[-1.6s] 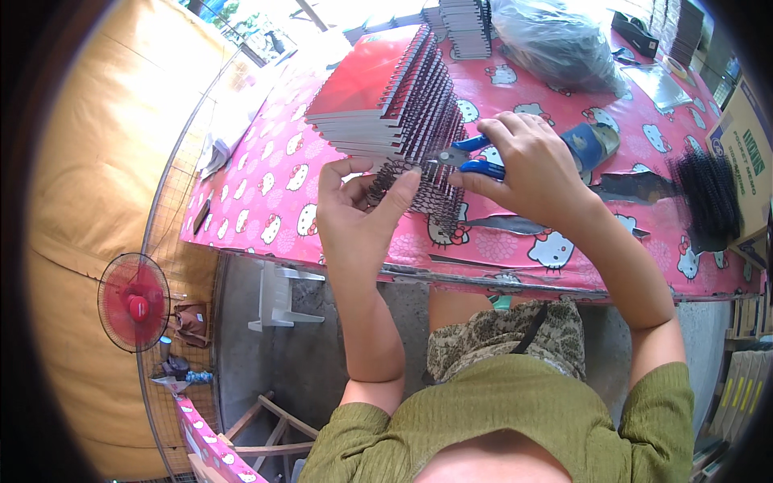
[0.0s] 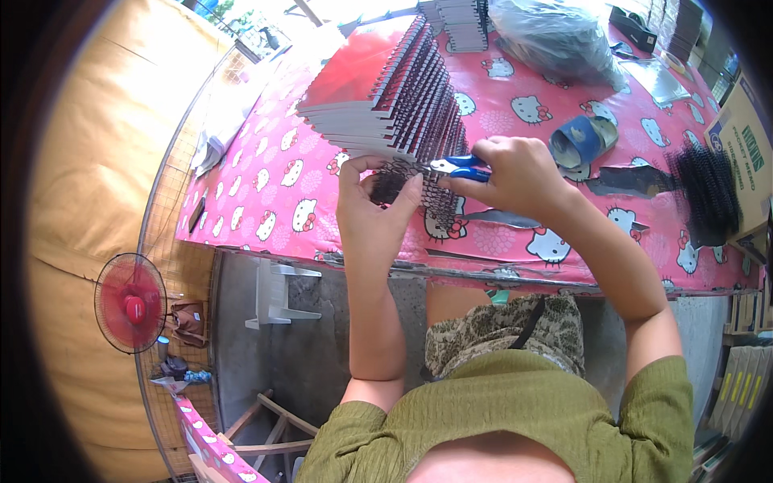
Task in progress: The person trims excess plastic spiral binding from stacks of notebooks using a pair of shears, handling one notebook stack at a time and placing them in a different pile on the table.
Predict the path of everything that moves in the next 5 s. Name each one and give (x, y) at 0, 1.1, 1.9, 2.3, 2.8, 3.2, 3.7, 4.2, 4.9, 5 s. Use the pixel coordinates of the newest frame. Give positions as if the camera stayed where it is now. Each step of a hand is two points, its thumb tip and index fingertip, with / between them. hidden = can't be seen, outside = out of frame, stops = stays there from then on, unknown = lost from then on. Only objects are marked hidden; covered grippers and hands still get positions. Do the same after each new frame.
blue-handled shears: (460, 167) (473, 178) (464, 177) (475, 175) (469, 179) (473, 178) (481, 182) (486, 183) (475, 191) (478, 192)
bunch of black spiral binding offcuts: (389, 187) (392, 195) (406, 192) (409, 194) (406, 198) (406, 199) (402, 202) (407, 203) stops
left hand: (419, 176)/(383, 165) (423, 185)/(388, 177) (431, 186)/(396, 176) (435, 187)/(397, 178) (433, 192)/(390, 183) (434, 193)/(394, 184) (434, 195)/(395, 185) (437, 196)/(402, 186) (440, 201)/(406, 190) (437, 201)/(405, 193)
right hand: (452, 185)/(487, 161) (468, 195)/(495, 168) (462, 194)/(487, 166) (465, 184)/(492, 157) (467, 193)/(489, 164) (469, 194)/(491, 160) (472, 194)/(498, 170) (474, 194)/(502, 166) (475, 207)/(500, 187) (477, 210)/(503, 192)

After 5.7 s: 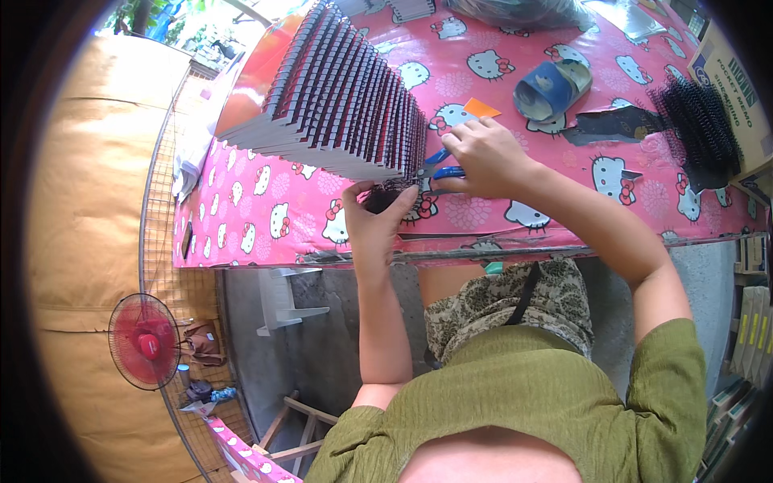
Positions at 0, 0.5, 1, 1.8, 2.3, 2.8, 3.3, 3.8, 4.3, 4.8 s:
blue-handled shears: (437, 168) (439, 173) (446, 172) (456, 171) (454, 175) (464, 167) (488, 158) stops
bunch of black spiral binding offcuts: (382, 197) (387, 198) (390, 201) (387, 206) (396, 206) (407, 203) (473, 122) hidden hidden hidden
left hand: (406, 188)/(374, 185) (410, 188)/(379, 184) (414, 192)/(383, 190) (408, 199)/(381, 198) (418, 197)/(387, 194) (427, 203)/(400, 196) (478, 87)/(469, 85) outside (508, 312)/(510, 314) (436, 247)/(435, 248)
right hand: (435, 180)/(457, 150) (442, 189)/(466, 164) unknown

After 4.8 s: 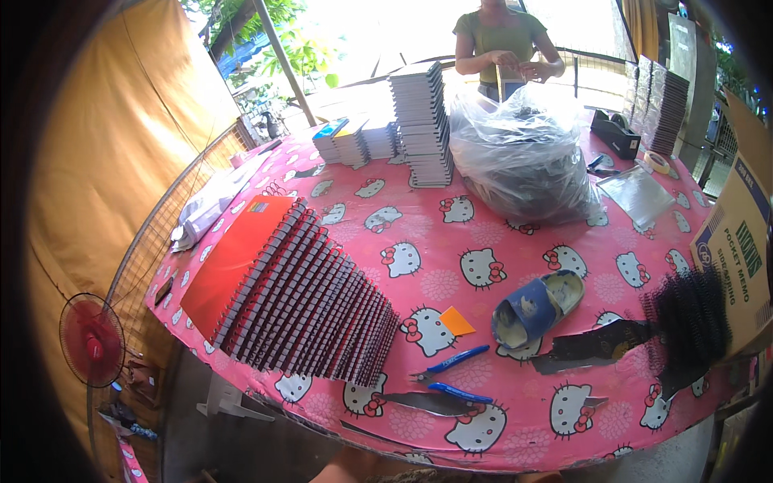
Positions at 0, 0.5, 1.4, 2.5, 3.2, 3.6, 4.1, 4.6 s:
blue-handled shears: (448, 376) (448, 376) (448, 376) (448, 376) (284, 368) (301, 364) (300, 376) (289, 364)
left hand: (388, 414)/(388, 414) (383, 413)/(383, 414) (379, 414)/(377, 417) (311, 261)/(326, 200) (299, 258)/(315, 242) (309, 299)/(316, 278) (297, 302)/(295, 276) (304, 287)/(313, 289)

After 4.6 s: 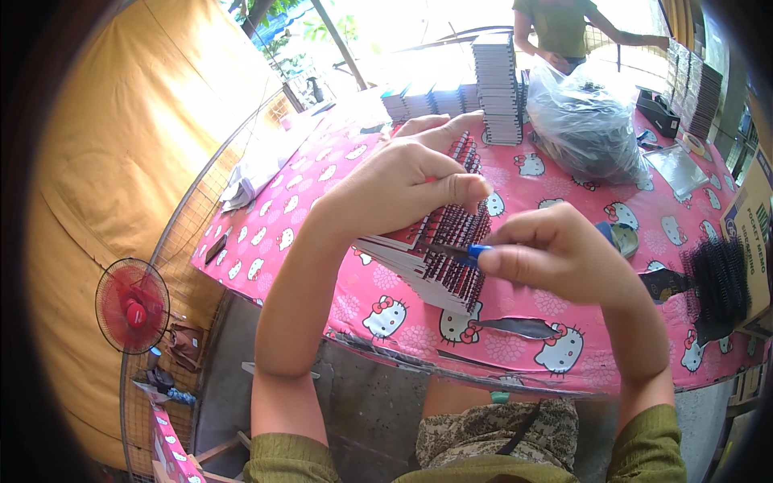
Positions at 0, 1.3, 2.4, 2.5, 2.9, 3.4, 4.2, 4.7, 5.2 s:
blue-handled shears: (469, 254) (461, 276) (463, 271) (468, 277) (456, 286) (464, 283) (463, 275) (476, 284) (481, 283)
left hand: (475, 192)/(470, 199) (474, 170)/(454, 211) (473, 171)/(441, 208) (477, 169)/(444, 211) (479, 170)/(448, 212) (473, 158)/(446, 208) (467, 157)/(436, 214) (459, 149)/(433, 208) (463, 153)/(437, 207)
right hand: (481, 263)/(485, 254) (469, 265)/(476, 281) (466, 288)/(474, 259) (470, 298)/(485, 252) (461, 283)/(467, 271) (473, 294)/(487, 260) (479, 288)/(483, 280) (477, 295)/(488, 266) (484, 301)/(494, 263)

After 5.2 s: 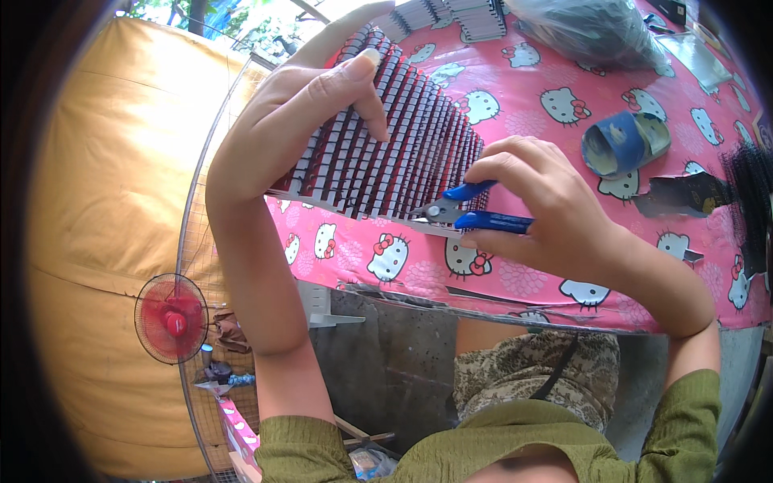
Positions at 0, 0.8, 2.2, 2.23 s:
blue-handled shears: (466, 209) (466, 209) (488, 201) (492, 201)
left hand: (361, 49)/(372, 128) (366, 57)/(372, 130) (390, 171)/(431, 69) (386, 185)/(439, 74)
right hand: (474, 232)/(476, 181) (459, 224)/(486, 206) (500, 227)/(494, 179) (501, 229)/(494, 178)

